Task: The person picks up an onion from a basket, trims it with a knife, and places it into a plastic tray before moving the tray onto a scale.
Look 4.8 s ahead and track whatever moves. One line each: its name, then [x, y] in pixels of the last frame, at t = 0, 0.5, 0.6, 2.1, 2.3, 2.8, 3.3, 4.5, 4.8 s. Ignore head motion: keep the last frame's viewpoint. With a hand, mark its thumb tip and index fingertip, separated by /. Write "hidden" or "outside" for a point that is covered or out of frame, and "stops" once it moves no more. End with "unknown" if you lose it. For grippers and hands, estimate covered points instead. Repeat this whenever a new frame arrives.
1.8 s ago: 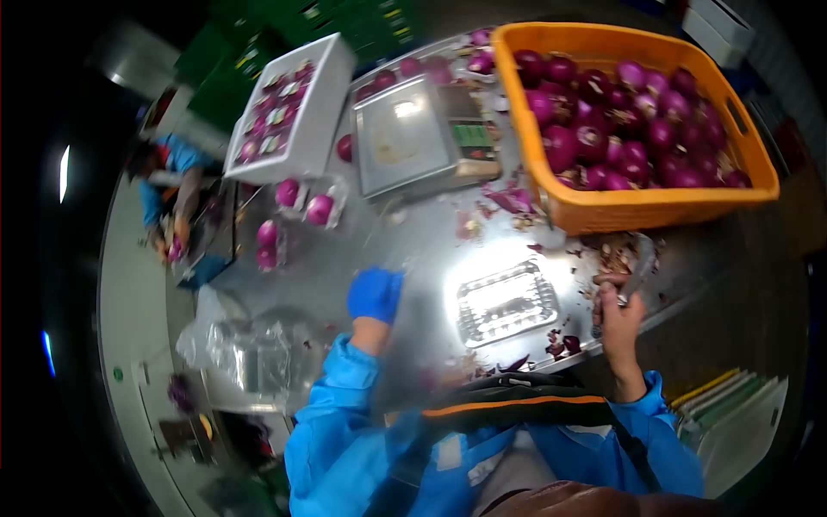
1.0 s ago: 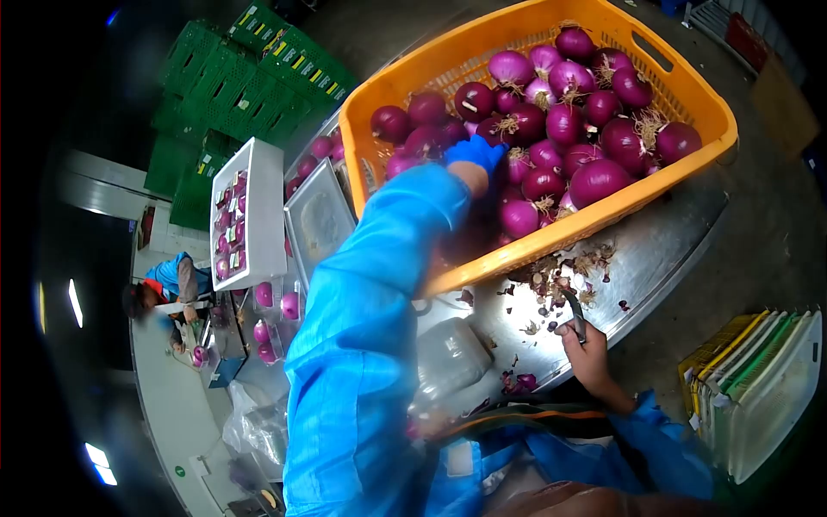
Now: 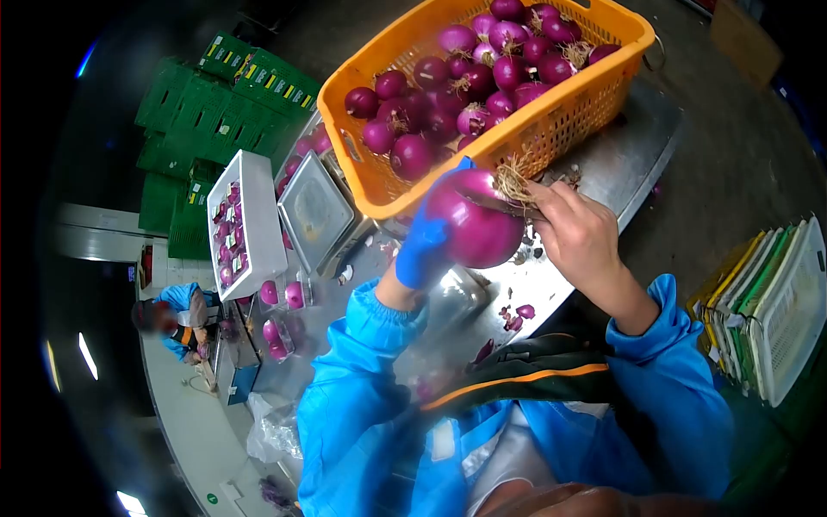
curved knife: [501, 204] [568, 218] [549, 214] [525, 240] [523, 240] [561, 215] [507, 250] [505, 251] [519, 245]
dark red onion: [476, 222] [486, 252] [492, 240] [500, 248] [498, 248] [482, 270] [380, 330] [297, 347] [297, 347]
clear plastic tray: hidden [386, 313] [386, 313] [386, 313] [386, 313] [386, 313] [373, 329] [300, 341] [300, 341]
clear plastic tray: [452, 300] [452, 300] [452, 300] [452, 300] [452, 300] [452, 300] [452, 300] [445, 304] [431, 307]
left hand: [443, 221]/[476, 172] [461, 255]/[489, 202] [472, 236]/[489, 201] [523, 281]/[473, 213] [527, 282]/[465, 212] [498, 312]/[442, 233] [388, 336]/[355, 317] [455, 338]/[452, 326] [439, 340]/[429, 336]
right hand: [539, 218]/[531, 186] [567, 233]/[573, 208] [542, 260]/[552, 215] [546, 260]/[545, 231] [544, 258]/[542, 229] [537, 245]/[538, 242] [490, 278]/[498, 279] [491, 265]/[497, 266] [501, 272]/[503, 276]

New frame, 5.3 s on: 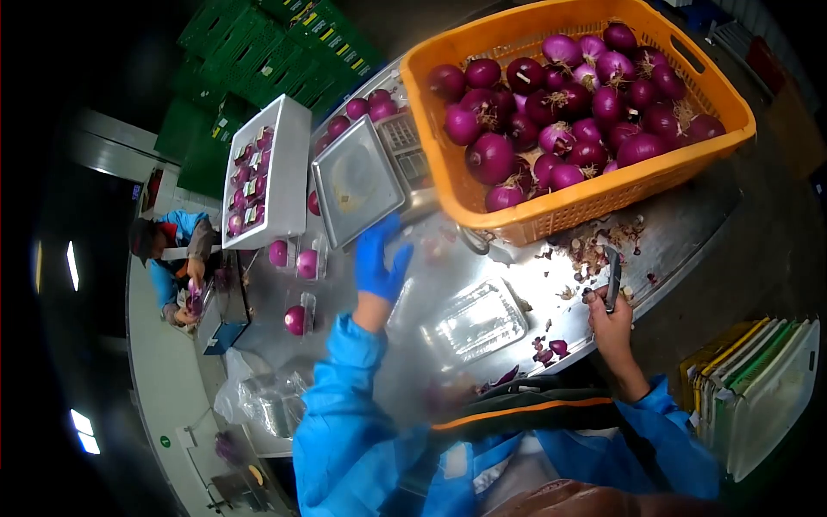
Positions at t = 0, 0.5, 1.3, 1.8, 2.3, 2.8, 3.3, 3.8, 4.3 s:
curved knife: [612, 280] [645, 260] [664, 237] [626, 274] [626, 276] [650, 291] [603, 306] [607, 305] [614, 286]
large bright purple onion: [491, 158] [517, 152] [595, 140] [596, 294] [593, 333] [613, 296] [595, 305] [590, 312] [575, 291]
left hand: [410, 247]/[398, 221] [505, 160]/[508, 156] [587, 185]/[585, 91] [592, 302]/[577, 248] [583, 337]/[593, 284] [598, 344]/[588, 255] [591, 319]/[592, 273] [590, 320]/[588, 279] [579, 311]/[560, 261]
right hand: [590, 297]/[587, 299] [623, 274]/[619, 274] [649, 255]/[633, 232] [617, 310]/[624, 279] [632, 299]/[633, 282] [648, 296]/[620, 307] [625, 315]/[627, 291] [627, 308]/[627, 282] [611, 316]/[604, 294]

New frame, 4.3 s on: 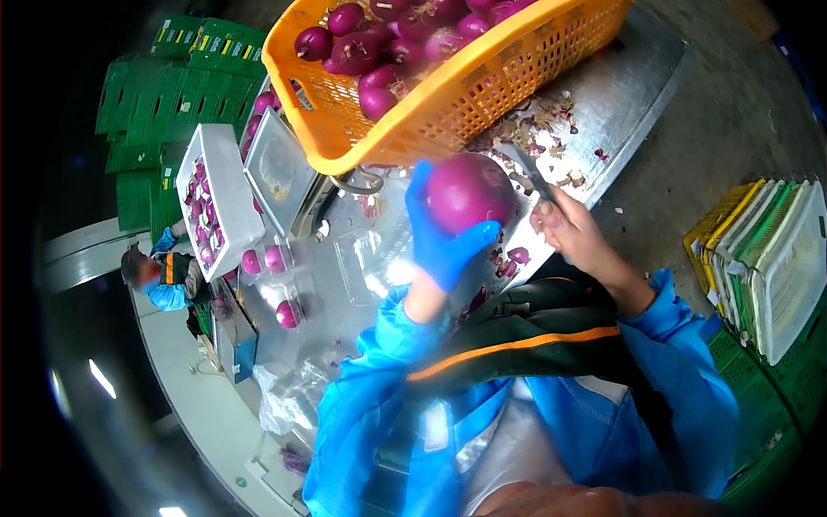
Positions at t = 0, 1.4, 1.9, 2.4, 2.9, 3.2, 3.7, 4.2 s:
curved knife: [534, 174] [533, 170] [502, 161] [503, 179] [498, 205] [494, 202] [486, 206] [475, 210]
large bright purple onion: [470, 196] [501, 202] [497, 212] [404, 256] [277, 191] [284, 188] [285, 183] [353, 265]
left hand: [481, 217]/[445, 169] [523, 236]/[471, 157] [487, 225]/[483, 168] [364, 268]/[398, 219] [293, 199]/[265, 172] [272, 195]/[236, 194] [301, 184]/[267, 172] [370, 270]/[334, 250]
right hand: [538, 210]/[529, 187] [525, 199]/[526, 171] [514, 206]/[517, 160] [496, 203]/[493, 185] [479, 214]/[479, 209] [480, 211]/[477, 204] [474, 215]/[467, 204] [456, 222]/[457, 214]

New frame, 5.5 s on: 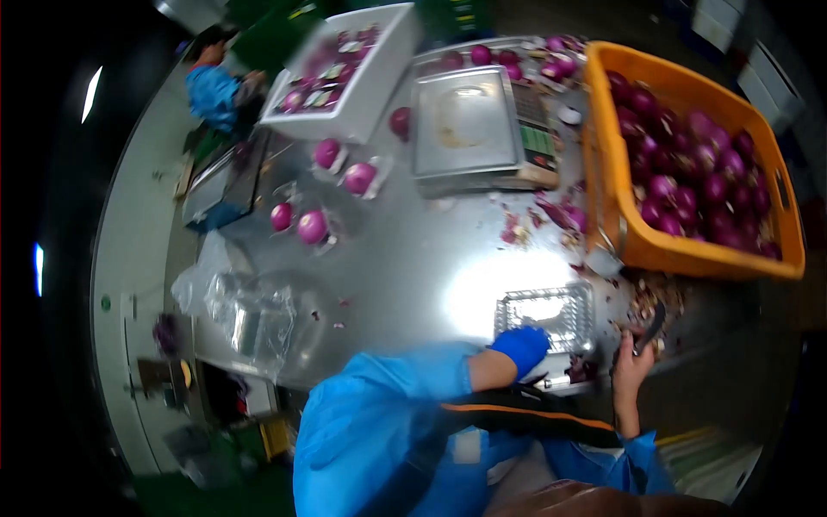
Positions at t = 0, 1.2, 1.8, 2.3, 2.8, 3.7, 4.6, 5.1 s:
curved knife: [649, 331] [677, 330] [697, 346] [730, 329] [697, 336] [691, 349] [677, 341] [697, 335]
red onion with loose skin: [626, 132] [626, 132] [655, 135] [710, 256] [685, 347] [667, 328] [666, 344] [667, 338]
clear plastic tray: [544, 319] [513, 299] stops
left hand: [539, 367]/[536, 353] [671, 154]/[693, 141] [666, 151]/[668, 135] [733, 249]/[722, 235] [710, 351]/[699, 323] [679, 358]/[676, 289] [675, 376]/[681, 307] [679, 357]/[679, 301]
right hand: [627, 333]/[626, 330] [663, 329]/[661, 325] [685, 342]/[683, 339] [724, 342]/[737, 326] [695, 350]/[706, 334] [686, 356]/[696, 344] [678, 356]/[693, 339] [684, 348]/[688, 328]

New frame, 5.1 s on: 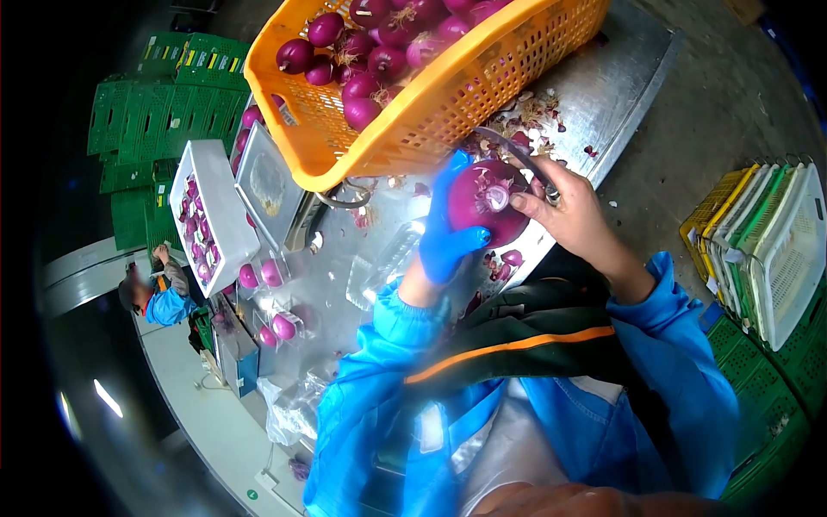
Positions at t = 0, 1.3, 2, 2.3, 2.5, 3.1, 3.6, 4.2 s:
curved knife: [530, 163] [545, 179] [526, 179] [530, 146] [527, 152] [527, 194] [540, 152] [515, 201]
red onion with loose skin: [490, 204] [471, 190] [471, 187] [482, 197] [484, 201] [472, 196] [488, 206] [461, 194]
left hand: [487, 231]/[467, 157] [467, 197]/[462, 157] [485, 204]/[434, 162] [491, 212]/[461, 163] [487, 210]/[473, 165] [479, 218]/[451, 157] [493, 229]/[475, 171] [450, 195]/[462, 163]
right hand: [511, 201]/[519, 164] [553, 191]/[552, 176] [531, 196]/[533, 175] [524, 175]/[517, 160] [511, 186]/[512, 155] [555, 200]/[548, 178] [534, 180]/[529, 169] [539, 206]/[531, 177]

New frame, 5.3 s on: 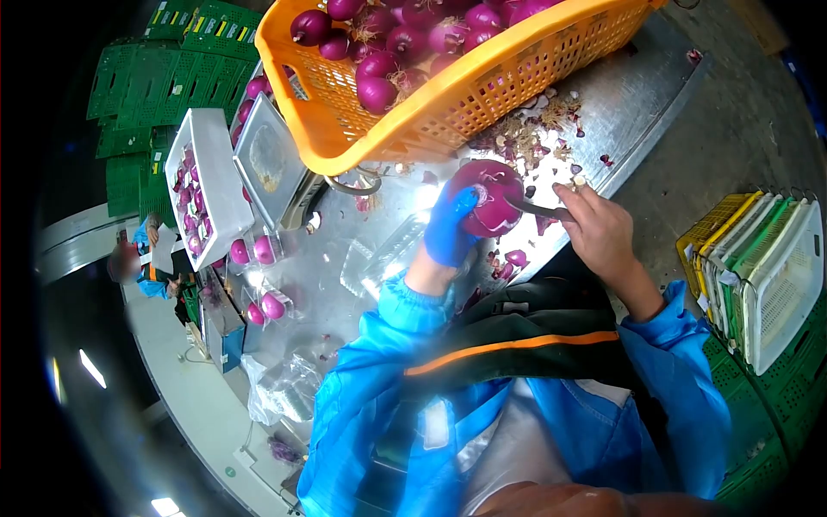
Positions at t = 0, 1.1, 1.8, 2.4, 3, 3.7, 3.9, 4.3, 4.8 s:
curved knife: [538, 209] [538, 180] [533, 208] [534, 164] [539, 172] [538, 193] [546, 179] [543, 180] [548, 174]
red onion with loose skin: [486, 198] [495, 208] [490, 211] [484, 199] [499, 216] [492, 195] [490, 194] [499, 201] [497, 202]
left hand: [476, 192]/[493, 167] [490, 206]/[498, 177] [483, 206]/[502, 183] [477, 195]/[483, 168] [493, 210]/[494, 179] [490, 211]/[474, 160] [488, 210]/[474, 163] [493, 210]/[485, 164] [487, 212]/[500, 169]
right hand: [567, 215]/[559, 190] [530, 206]/[535, 164] [565, 204]/[559, 179] [543, 185]/[541, 181] [536, 184]/[543, 162] [560, 211]/[560, 179] [547, 200]/[545, 184] [528, 195]/[533, 160] [538, 193]/[545, 167]

